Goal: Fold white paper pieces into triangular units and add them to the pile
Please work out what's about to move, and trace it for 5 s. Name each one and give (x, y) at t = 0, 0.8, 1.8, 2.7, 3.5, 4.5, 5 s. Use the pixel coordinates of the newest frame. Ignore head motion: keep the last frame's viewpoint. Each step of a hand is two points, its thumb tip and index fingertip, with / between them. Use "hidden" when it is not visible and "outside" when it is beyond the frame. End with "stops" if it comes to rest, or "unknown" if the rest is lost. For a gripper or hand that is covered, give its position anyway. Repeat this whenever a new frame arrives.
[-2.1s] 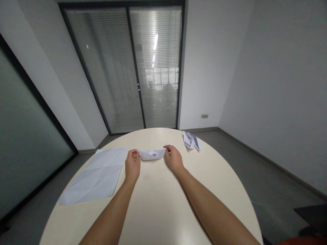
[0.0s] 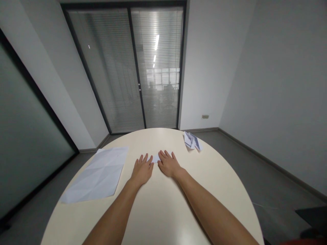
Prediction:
folded white paper boat: (155, 159) (153, 158) (153, 159) (153, 154) (169, 143) (178, 143) (179, 140)
left hand: (152, 163)/(152, 157) (143, 160)/(142, 156) (145, 160)/(144, 155) (146, 160)/(138, 151) stops
right hand: (159, 161)/(158, 153) (160, 160)/(159, 154) (159, 161)/(160, 155) (162, 158)/(160, 152) (175, 145)/(174, 143) (178, 149)/(176, 150) (180, 149)/(177, 143)

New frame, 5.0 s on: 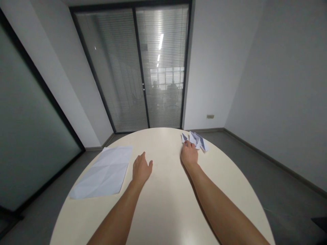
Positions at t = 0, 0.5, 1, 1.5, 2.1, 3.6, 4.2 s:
creased white paper sheet: (105, 171) (112, 167) (144, 163) (165, 167) (161, 168) (161, 166) (164, 169)
left hand: (150, 160)/(145, 152) (146, 159)/(139, 155) (156, 159)/(155, 157) (160, 164)/(160, 157) (149, 162)/(145, 155) (154, 162)/(151, 155) (154, 164)/(151, 155)
right hand: (186, 149)/(183, 143) (167, 156)/(165, 149) (163, 158)/(161, 156) (161, 156)/(157, 153) (171, 156)/(174, 149) (166, 158)/(168, 151) (162, 162)/(160, 155)

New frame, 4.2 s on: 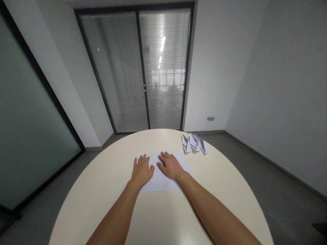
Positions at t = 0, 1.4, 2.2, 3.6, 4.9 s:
creased white paper sheet: (160, 171) (157, 167) (152, 163) (150, 159) (152, 158)
left hand: (151, 166)/(149, 157) (149, 163)/(145, 156) (151, 162)/(144, 156) (152, 163)/(145, 157) (136, 152)/(134, 148)
right hand: (159, 164)/(158, 157) (166, 159)/(168, 153) (164, 160)/(167, 153) (174, 158)/(170, 150) (164, 154)/(164, 143)

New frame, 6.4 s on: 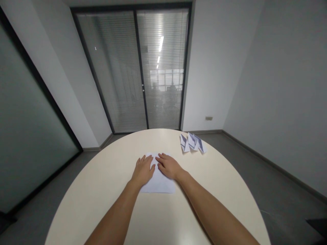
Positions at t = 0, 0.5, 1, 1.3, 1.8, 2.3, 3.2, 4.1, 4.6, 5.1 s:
creased white paper sheet: (156, 172) (159, 170) (163, 176) (164, 176) (159, 172) (158, 164) (155, 158) (154, 158) (154, 157) (153, 154)
left hand: (153, 165)/(153, 158) (156, 167)/(157, 159) (159, 173)/(165, 162) (160, 172)/(166, 162) (155, 166)/(158, 161) (157, 167)/(157, 160) (158, 168)/(155, 160) (157, 166)/(154, 159) (156, 164)/(154, 159) (153, 160)/(155, 162)
right hand: (159, 164)/(155, 158) (159, 164)/(160, 155) (161, 157)/(159, 154) (161, 158)/(160, 155) (159, 163)/(161, 154) (161, 159)/(162, 156) (162, 163)/(160, 157) (161, 164)/(157, 159) (159, 164)/(156, 162) (162, 161)/(159, 159)

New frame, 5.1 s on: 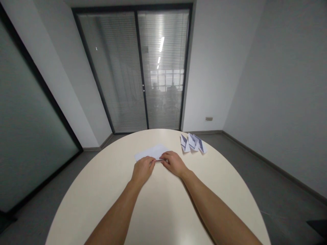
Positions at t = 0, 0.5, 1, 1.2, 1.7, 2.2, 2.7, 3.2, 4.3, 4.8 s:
creased white paper sheet: (154, 154) (157, 154) (158, 147) (156, 147) (159, 160) (158, 161) (158, 163) (154, 160) (152, 155) (152, 155)
left hand: (154, 160)/(156, 162) (151, 157)/(153, 157) (144, 152)/(146, 153) (142, 151)/(144, 152) (143, 156)/(146, 155) (155, 163)/(158, 164) (154, 165)/(155, 159) (150, 163)/(148, 157) (155, 165)/(156, 164) (153, 163)/(154, 164)
right hand: (163, 161)/(160, 159) (166, 153)/(170, 144) (169, 148)/(177, 140) (168, 150)/(172, 141) (169, 149)/(169, 147) (162, 157)/(160, 151) (162, 162)/(162, 155) (159, 166)/(156, 160) (159, 168)/(158, 161) (162, 159)/(164, 163)

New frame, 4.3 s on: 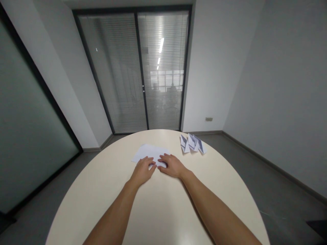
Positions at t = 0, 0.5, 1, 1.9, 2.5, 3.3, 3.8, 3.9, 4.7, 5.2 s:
right hand: (159, 168)/(158, 161) (161, 159)/(163, 163) (164, 157)/(163, 155) (158, 163)/(155, 159) (157, 168)/(160, 155) (157, 169)/(158, 157) (163, 163)/(161, 158) (162, 162)/(160, 159) (163, 161)/(160, 161) (161, 171)/(157, 166)

